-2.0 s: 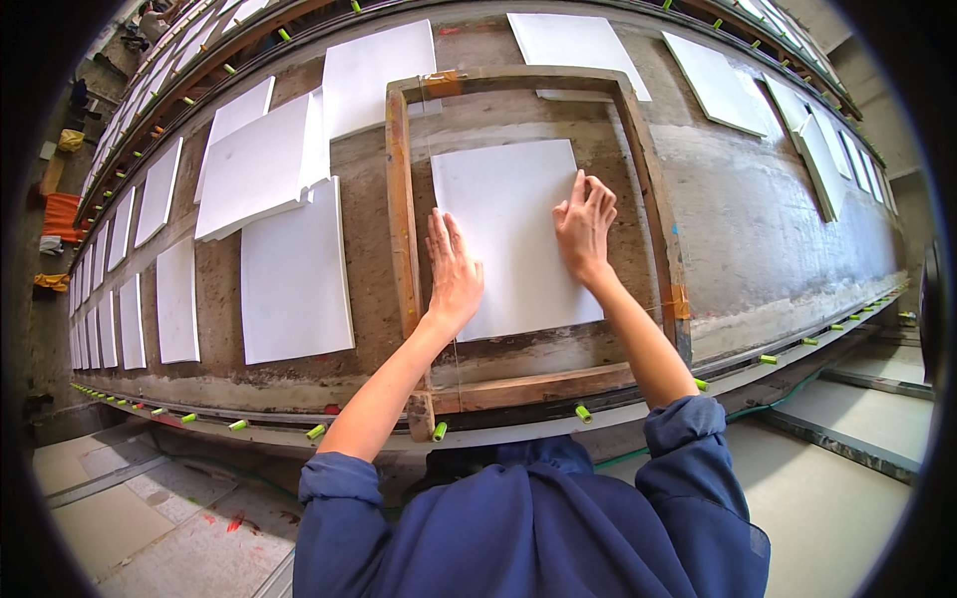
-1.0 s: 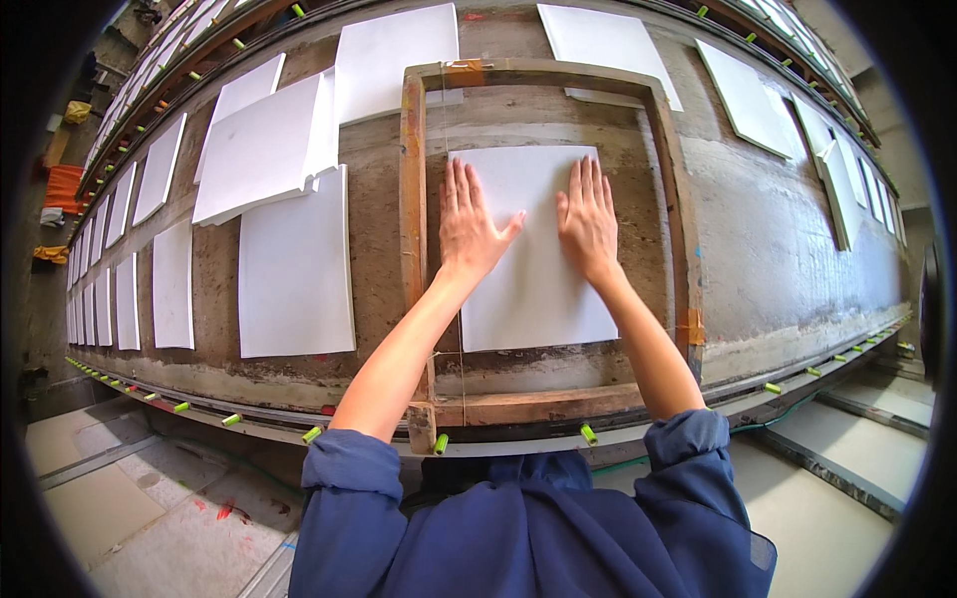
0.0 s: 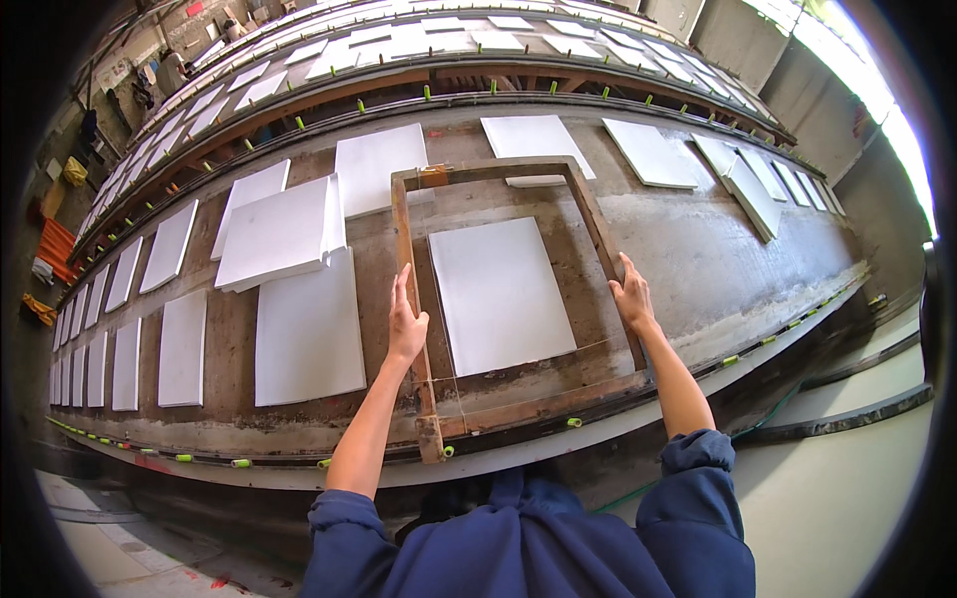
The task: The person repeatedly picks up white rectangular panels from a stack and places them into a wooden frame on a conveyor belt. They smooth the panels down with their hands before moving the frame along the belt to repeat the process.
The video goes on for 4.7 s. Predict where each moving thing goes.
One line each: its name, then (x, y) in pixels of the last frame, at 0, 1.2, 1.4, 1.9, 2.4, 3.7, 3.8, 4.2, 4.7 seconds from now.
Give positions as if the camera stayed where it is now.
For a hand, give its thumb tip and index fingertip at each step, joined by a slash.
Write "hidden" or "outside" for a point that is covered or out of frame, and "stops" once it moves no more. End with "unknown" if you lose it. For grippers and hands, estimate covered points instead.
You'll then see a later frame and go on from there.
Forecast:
wooden frame: (516, 292) (655, 268) (661, 271) (660, 274) (667, 264) stops
white rectangular panel: (275, 233) (275, 233) (275, 233) (275, 233) (275, 233) (276, 215) (293, 201) (553, 139) (696, 200)
left hand: (419, 315)/(407, 265) (592, 283)/(598, 246) (598, 287)/(603, 252) (600, 287)/(596, 255) (532, 269)/(501, 233) (297, 258)/(290, 235) (309, 253)/(294, 230) (455, 171)/(426, 154) (645, 227)/(620, 216)
right hand: (612, 283)/(625, 251) (713, 261)/(717, 247) (717, 267)/(721, 255) (711, 274)/(717, 247) (630, 243)/(624, 223) (338, 215)/(346, 198) (378, 198)/(378, 179) (668, 183)/(648, 162) (725, 225)/(725, 214)

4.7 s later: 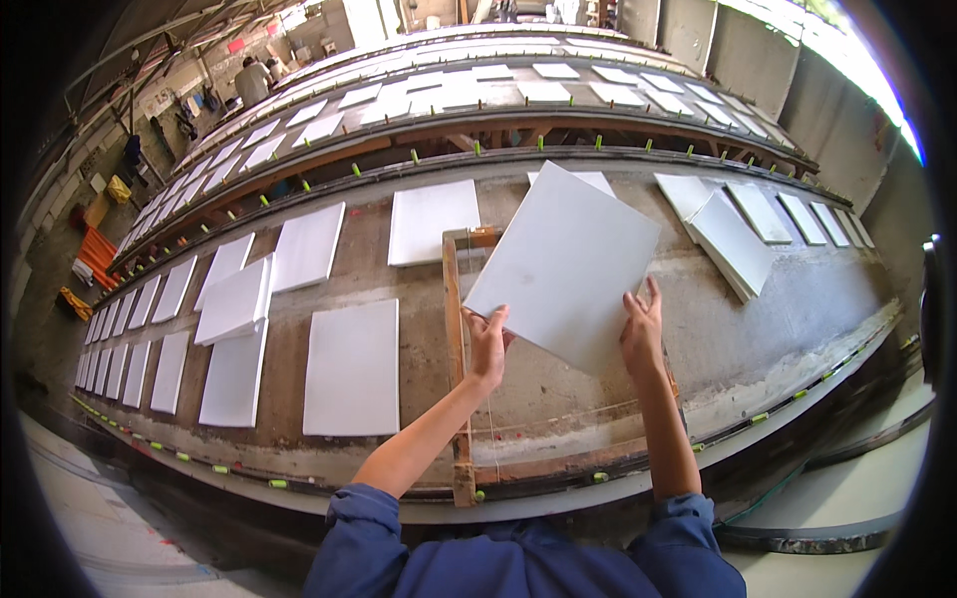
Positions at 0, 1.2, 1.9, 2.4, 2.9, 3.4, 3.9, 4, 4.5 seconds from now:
white rectangular panel: (565, 266) (540, 348) stops
left hand: (493, 307)/(476, 294) (484, 360)/(477, 350) (481, 362)/(477, 356) (508, 381)/(488, 347) (530, 323)/(503, 286) (550, 396)/(532, 346) (542, 382)/(512, 332) (537, 376)/(497, 328) (486, 362)/(457, 314)
right hand: (625, 293)/(641, 276) (590, 338)/(594, 313) (584, 340)/(590, 313) (562, 363)/(570, 332) (542, 307)/(542, 280) (558, 369)/(570, 337) (567, 373)/(577, 338) (573, 372)/(584, 336) (642, 356)/(664, 318)

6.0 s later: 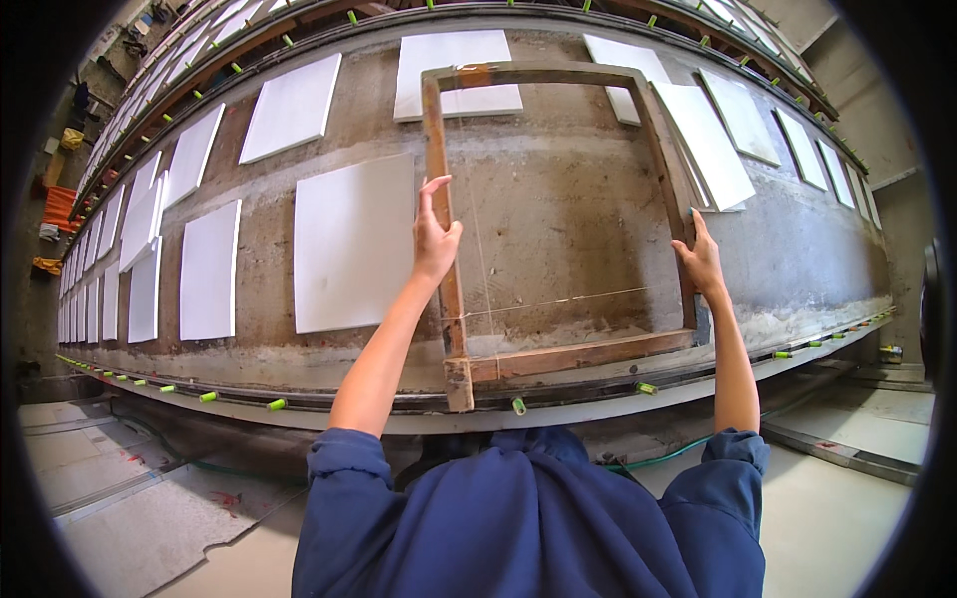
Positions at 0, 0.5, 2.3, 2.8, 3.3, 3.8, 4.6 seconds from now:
wooden frame: (565, 217) (570, 228) (570, 228) (570, 228) (580, 228) (591, 228) (571, 185)
stack of white panels: (703, 145) (703, 145) (679, 73) stops
left hand: (455, 223)/(445, 178) (482, 210)/(474, 167) (690, 107)/(647, 85) (568, 178)/(542, 131) (477, 230)/(456, 179) (480, 237)/(474, 189) (446, 277)/(454, 257)
right hand: (674, 244)/(694, 210) (694, 246)/(707, 229) (704, 111)/(701, 114) (648, 214)/(667, 176) (671, 213)/(688, 177) (680, 231)/(695, 197) (653, 214)/(670, 187)

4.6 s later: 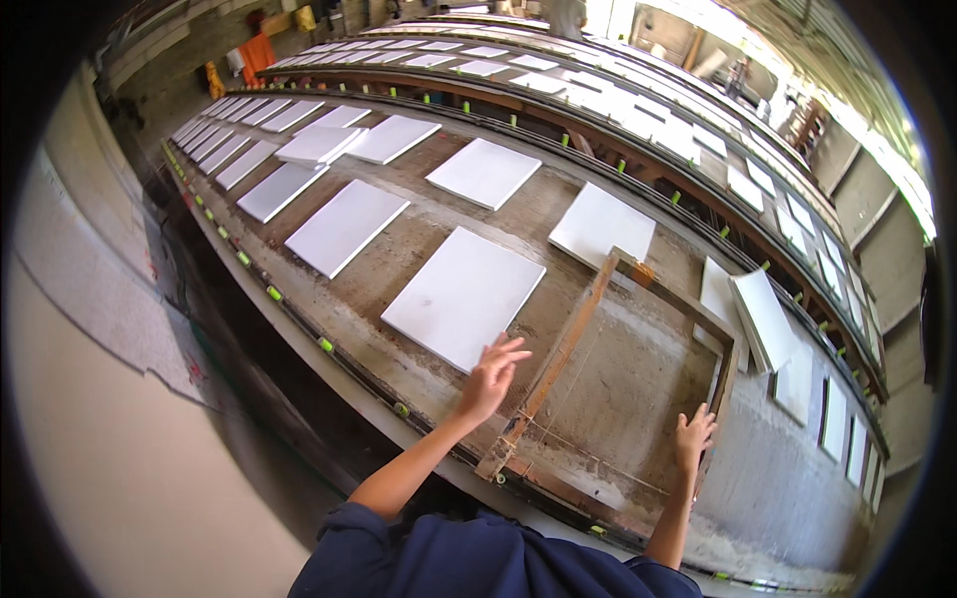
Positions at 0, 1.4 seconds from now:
left hand: (518, 363)/(532, 354) (305, 180)/(311, 175)
right hand: (681, 419)/(706, 405) (334, 175)/(335, 169)

